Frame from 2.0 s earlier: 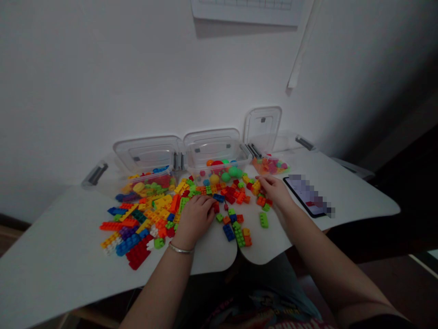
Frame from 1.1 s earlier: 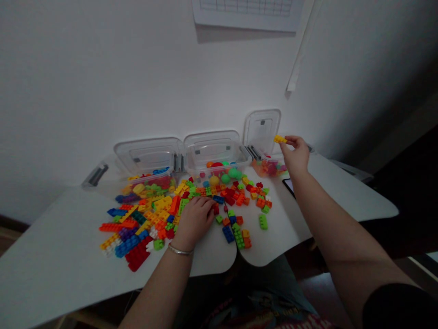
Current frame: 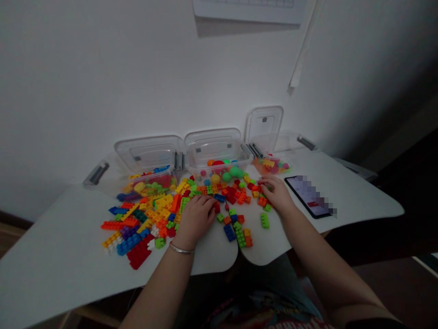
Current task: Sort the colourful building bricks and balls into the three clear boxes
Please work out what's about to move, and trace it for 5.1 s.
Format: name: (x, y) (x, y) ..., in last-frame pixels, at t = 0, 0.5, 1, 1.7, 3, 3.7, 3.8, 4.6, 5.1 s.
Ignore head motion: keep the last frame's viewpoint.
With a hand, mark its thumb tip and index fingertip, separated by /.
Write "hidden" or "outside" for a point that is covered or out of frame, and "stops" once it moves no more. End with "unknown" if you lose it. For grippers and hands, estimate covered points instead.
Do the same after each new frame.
small dark red piece: hidden (260, 185) (262, 183) (289, 153) hidden hidden hidden hidden hidden
small red brick: hidden hidden hidden (260, 183) (260, 183) (260, 183) (261, 183) (280, 141) (274, 143)
right hand: (262, 185)/(258, 183) (260, 186)/(256, 183) (262, 187)/(259, 182) (280, 153)/(279, 150) (261, 181)/(257, 178) (259, 185)/(257, 180) (259, 184)/(257, 182) (281, 146)/(280, 140) (273, 144)/(273, 143)

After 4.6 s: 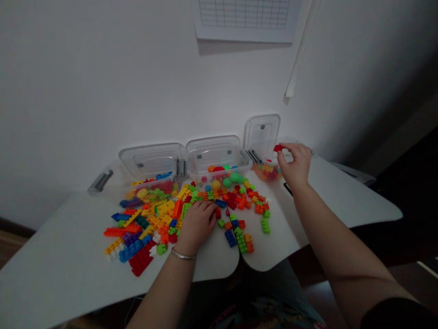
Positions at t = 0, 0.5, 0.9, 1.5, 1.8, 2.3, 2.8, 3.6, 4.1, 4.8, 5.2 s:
small orange brick: (259, 209) (259, 209) (259, 209) (260, 205) (261, 200) (262, 197) (264, 188) (271, 153) hidden hidden hidden
lime green brick: (266, 226) (266, 226) (266, 226) (265, 223) (262, 217) (257, 214) stops
left hand: (215, 214)/(219, 209) (215, 214)/(219, 208) (215, 214)/(218, 208) (215, 214)/(218, 208) (215, 213)/(219, 207) (226, 219)/(228, 213) (220, 214)/(224, 212) stops
right hand: (279, 152)/(278, 147) (271, 150)/(271, 149) (278, 155)/(276, 151) (258, 207)/(255, 202) (257, 201)/(257, 194) (256, 200)/(259, 197) (264, 190)/(265, 185) (270, 155)/(272, 151) (273, 172)/(271, 167) (264, 202)/(257, 197) (265, 205)/(256, 199)

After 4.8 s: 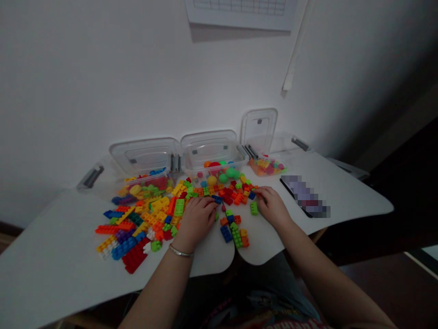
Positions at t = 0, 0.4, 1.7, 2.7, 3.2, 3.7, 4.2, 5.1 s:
small white brick: hidden hidden (262, 191) (262, 191) (259, 193) (266, 183) (279, 142) hidden
right hand: (260, 198)/(252, 193) (261, 200)/(252, 195) (281, 156)/(282, 152) (266, 174)/(265, 171) (258, 193)/(254, 191) (262, 184)/(262, 180) (274, 145)/(275, 138) (255, 183)/(252, 181)

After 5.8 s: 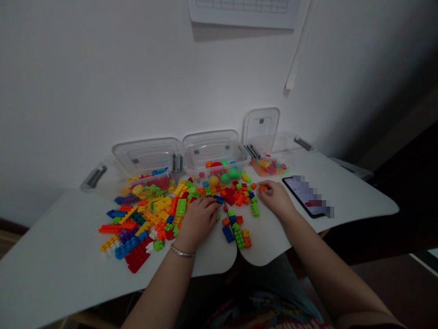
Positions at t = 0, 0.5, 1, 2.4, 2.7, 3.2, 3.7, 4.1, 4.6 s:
small orange brick: (263, 187) (285, 141) (273, 147) hidden hidden hidden hidden hidden hidden
lime green brick: (255, 209) (255, 209) (255, 209) (258, 198) (264, 197) (264, 197) (249, 191) (231, 196) (241, 189)
small lime green brick: hidden hidden hidden hidden hidden hidden (243, 188) (225, 197) (221, 202)
left hand: (215, 211)/(221, 207) (215, 211)/(220, 207) (215, 211)/(220, 208) (215, 211)/(221, 208) (215, 211)/(221, 208) (216, 211)/(221, 207) (223, 206)/(225, 195) (225, 201)/(227, 191) (222, 205)/(224, 197)
right hand: (262, 191)/(258, 186) (282, 143)/(284, 137) (269, 150)/(272, 145) (254, 199)/(256, 190) (260, 199)/(261, 188) (264, 198)/(259, 193) (249, 185)/(246, 186) (229, 202)/(226, 195) (238, 193)/(238, 185)

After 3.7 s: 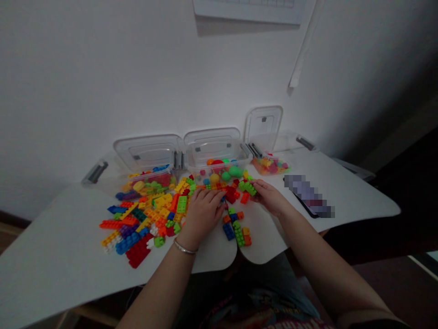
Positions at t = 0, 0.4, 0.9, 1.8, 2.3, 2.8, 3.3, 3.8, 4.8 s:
lime green brick: (250, 189) (232, 194) (242, 187) (288, 147) hidden hidden hidden hidden hidden
small lime green brick: (244, 186) (225, 195) (222, 200) (223, 203) (225, 203) (225, 202) (251, 188) (261, 185) (286, 147)
left hand: (224, 204)/(226, 193) (226, 199)/(228, 189) (223, 203)/(224, 195) (225, 207)/(225, 202) (225, 207)/(226, 201) (225, 206)/(225, 193) (217, 201)/(218, 195) (219, 202)/(217, 190) (213, 202)/(213, 192)
right hand: (250, 184)/(247, 184) (230, 200)/(227, 193) (239, 191)/(239, 183) (287, 147)/(288, 144) (247, 188)/(240, 185) (229, 206)/(224, 198) (248, 192)/(245, 184) (252, 186)/(253, 180) (285, 149)/(287, 146)

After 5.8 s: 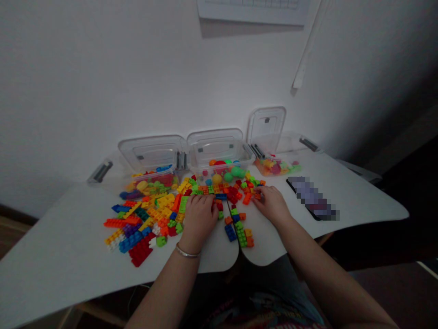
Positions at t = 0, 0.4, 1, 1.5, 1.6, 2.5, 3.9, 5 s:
small orange brick: (257, 196) (265, 189) (298, 141) (285, 152) hidden hidden hidden hidden
right hand: (253, 198)/(254, 191) (261, 190)/(261, 187) (296, 142)/(299, 140) (287, 152)/(288, 153) (288, 152)/(288, 154) (264, 191)/(254, 182) unknown

